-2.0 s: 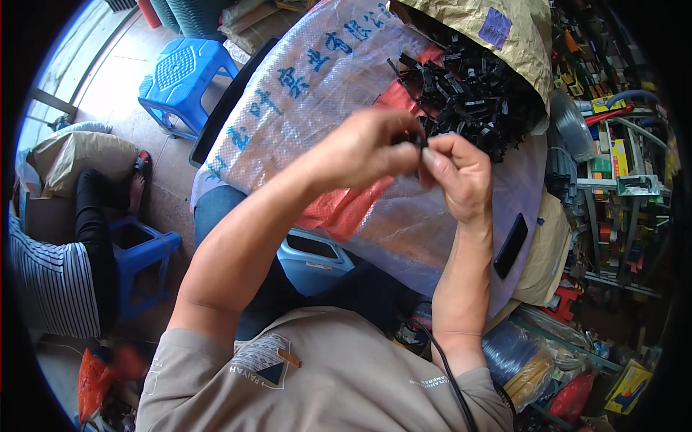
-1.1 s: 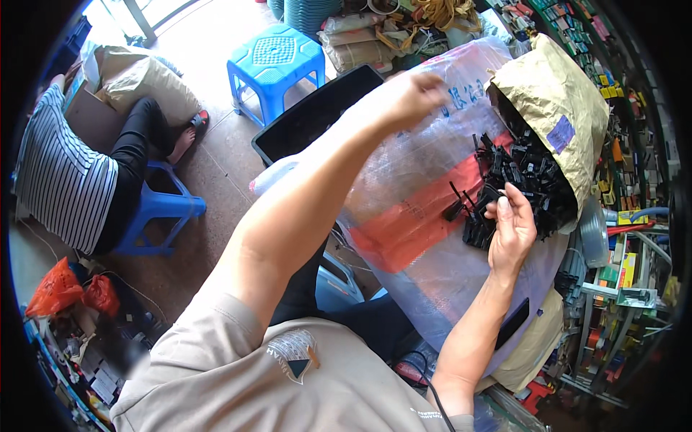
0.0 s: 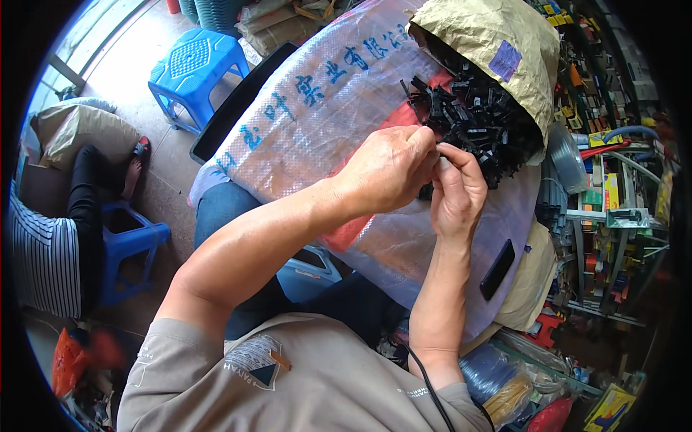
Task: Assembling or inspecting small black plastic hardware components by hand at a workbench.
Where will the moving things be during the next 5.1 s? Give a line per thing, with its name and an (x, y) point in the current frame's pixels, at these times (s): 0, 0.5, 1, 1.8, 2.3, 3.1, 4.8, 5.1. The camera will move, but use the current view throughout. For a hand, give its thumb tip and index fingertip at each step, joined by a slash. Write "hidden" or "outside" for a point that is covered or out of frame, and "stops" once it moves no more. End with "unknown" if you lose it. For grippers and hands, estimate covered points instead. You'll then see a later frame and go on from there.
small black plastic part: (438, 154) (437, 147) (403, 136) hidden hidden hidden hidden hidden
small black plastic part: hidden hidden (392, 170) (441, 165) (433, 160) (425, 202) hidden hidden
left hand: (429, 161)/(426, 153) (430, 146)/(432, 137) (404, 146)/(405, 131) (434, 166)/(421, 142) (428, 166)/(429, 157) (419, 211)/(427, 194) (433, 171)/(437, 138) (435, 161)/(434, 151)
right hand: (443, 158)/(439, 146) (440, 154)/(433, 151) (402, 165)/(408, 164) (456, 176)/(451, 161) (443, 170)/(439, 157) (430, 209)/(422, 206) (456, 144)/(447, 144) (451, 151)/(446, 140)

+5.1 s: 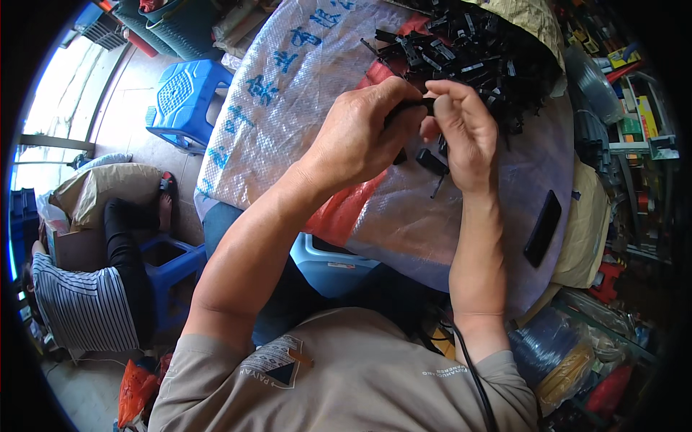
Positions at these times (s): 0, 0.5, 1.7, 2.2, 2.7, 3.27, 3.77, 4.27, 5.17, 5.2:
small black plastic part: (416, 106) (431, 112) (418, 127) (418, 127) (340, 75) hidden hidden hidden hidden hidden
small black plastic part: hidden hidden hidden hidden (392, 141) (441, 112) (427, 107) (428, 111) (389, 93) (375, 75)
small black plastic part: hidden hidden hidden hidden hidden (448, 153) (448, 153) (443, 150) (435, 146) (435, 146)
left hand: (418, 118)/(415, 107) (424, 116)/(417, 116) (424, 144)/(434, 109) (426, 146)/(434, 112) (353, 46)/(367, 56) (433, 132)/(419, 87) (432, 120)/(430, 111) (426, 119)/(421, 115) (393, 98)/(391, 89) (375, 78)/(377, 75)
right hand: (436, 100)/(428, 90) (444, 114)/(429, 104) (436, 136)/(427, 127) (435, 138)/(425, 130) (395, 149)/(406, 126) (469, 114)/(461, 97) (444, 112)/(436, 98) (447, 119)/(435, 106) (422, 147)/(424, 129) (424, 151)/(426, 131)

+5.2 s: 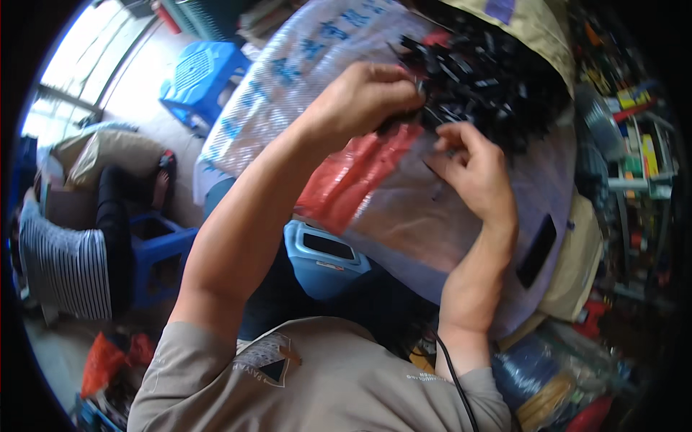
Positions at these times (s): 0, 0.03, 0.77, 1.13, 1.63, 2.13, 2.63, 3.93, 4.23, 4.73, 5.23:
small black plastic part: (414, 95) (405, 76) hidden hidden hidden hidden hidden hidden hidden hidden hidden
small black plastic part: (449, 153) (449, 153) (467, 127) (450, 116) (452, 121) (454, 124) (437, 138) hidden hidden hidden hidden
small black plastic part: (442, 164) (442, 164) (442, 164) (442, 164) (442, 164) (442, 164) hidden (445, 119) (446, 124) (459, 124) (455, 126)
left hand: (419, 98)/(415, 93) (405, 77)/(405, 78) (403, 74)/(389, 54) (452, 131)/(443, 103) (445, 133)/(443, 125) (445, 119)/(448, 116) (436, 147)/(442, 128) (445, 127)/(444, 122) (443, 127)/(442, 124) (448, 139)/(455, 130) (442, 123)/(445, 122)
right hand: (436, 153)/(440, 137) (437, 158)/(441, 139) (490, 131)/(483, 114) (477, 124)/(465, 107) (461, 132)/(457, 116) (459, 136)/(454, 123) (450, 149)/(443, 145) (463, 122)/(456, 111) (461, 128)/(457, 116) (470, 133)/(469, 121) (455, 135)/(452, 129)

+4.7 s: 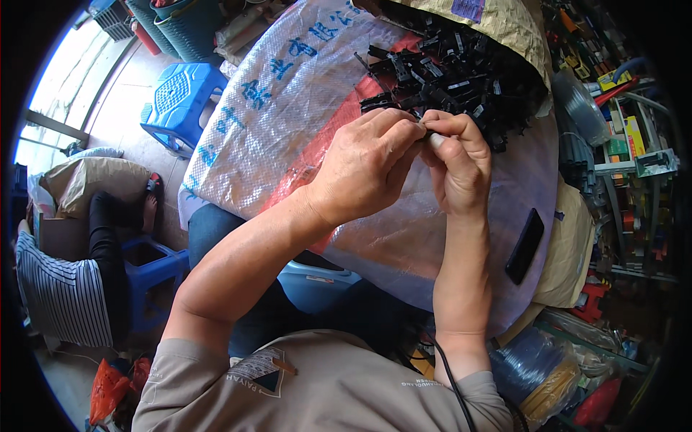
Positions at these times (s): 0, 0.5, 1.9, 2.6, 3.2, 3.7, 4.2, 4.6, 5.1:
small black plastic part: (425, 130) (421, 132) (357, 118) hidden hidden hidden hidden hidden hidden
small black plastic part: hidden hidden (409, 129) (416, 132) (414, 128) (405, 138) (368, 109) hidden hidden
left hand: (415, 146)/(420, 137) (406, 131)/(411, 129) (368, 92)/(382, 91) (417, 147)/(417, 120) (409, 134)/(405, 129) (399, 148)/(397, 132) (366, 105)/(382, 107) (348, 79)/(353, 90) (380, 122)/(375, 108)
right hand: (438, 136)/(434, 125) (422, 140)/(419, 135) (414, 136)/(414, 113) (438, 118)/(424, 123) (425, 132)/(415, 122) (413, 149)/(407, 143) (397, 135)/(400, 127) (391, 133)/(396, 116) (397, 128)/(398, 108)

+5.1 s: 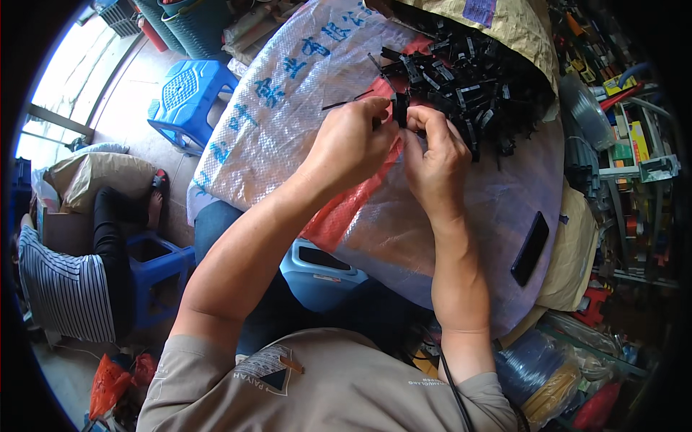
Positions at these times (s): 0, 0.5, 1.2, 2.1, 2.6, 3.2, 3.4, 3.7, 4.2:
small black plastic part: (400, 109) (414, 135) (426, 130) (421, 131) (389, 107) hidden hidden hidden hidden
small black plastic part: hidden hidden hidden hidden (411, 131) (415, 134) (419, 124) (418, 111) (426, 139)
left hand: (393, 124)/(388, 109) (399, 128)/(404, 122) (423, 133)/(424, 126) (413, 144)/(415, 124) (382, 110)/(384, 108) (274, 45)/(260, 36) (369, 91)/(365, 79) (416, 118)/(412, 113) (421, 155)/(416, 143)
right hand: (409, 129)/(411, 110) (437, 135)/(429, 112) (436, 128)/(431, 119) (433, 136)/(428, 133) (418, 137)/(417, 124) (420, 145)/(419, 134) (424, 137)/(425, 123) (444, 139)/(422, 118) (427, 150)/(423, 157)

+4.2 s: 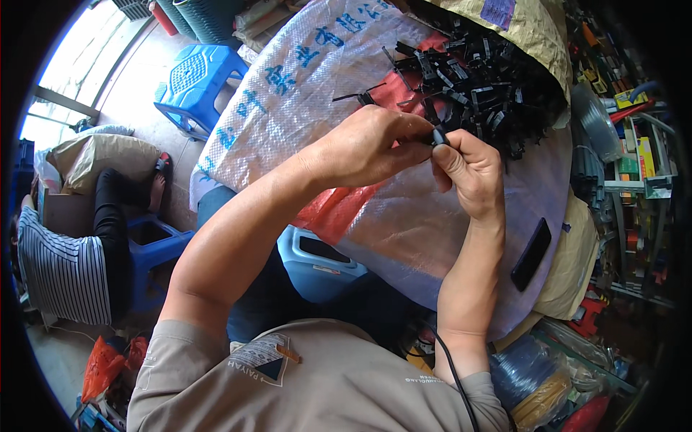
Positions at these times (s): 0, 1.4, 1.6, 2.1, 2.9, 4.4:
small black plastic part: hidden (432, 127) (436, 128) (356, 73) hidden hidden
small black plastic part: hidden hidden hidden hidden (450, 129) (423, 133)
left hand: (431, 153)/(427, 141) (434, 135)/(435, 123) (432, 131)/(430, 122) (357, 44)/(364, 54) (442, 142)/(449, 122) (421, 141)/(421, 127)
right hand: (438, 148)/(433, 155) (455, 124)/(443, 118) (453, 132)/(444, 121) (430, 128)/(428, 105) (473, 117)/(455, 114) (431, 145)/(423, 137)

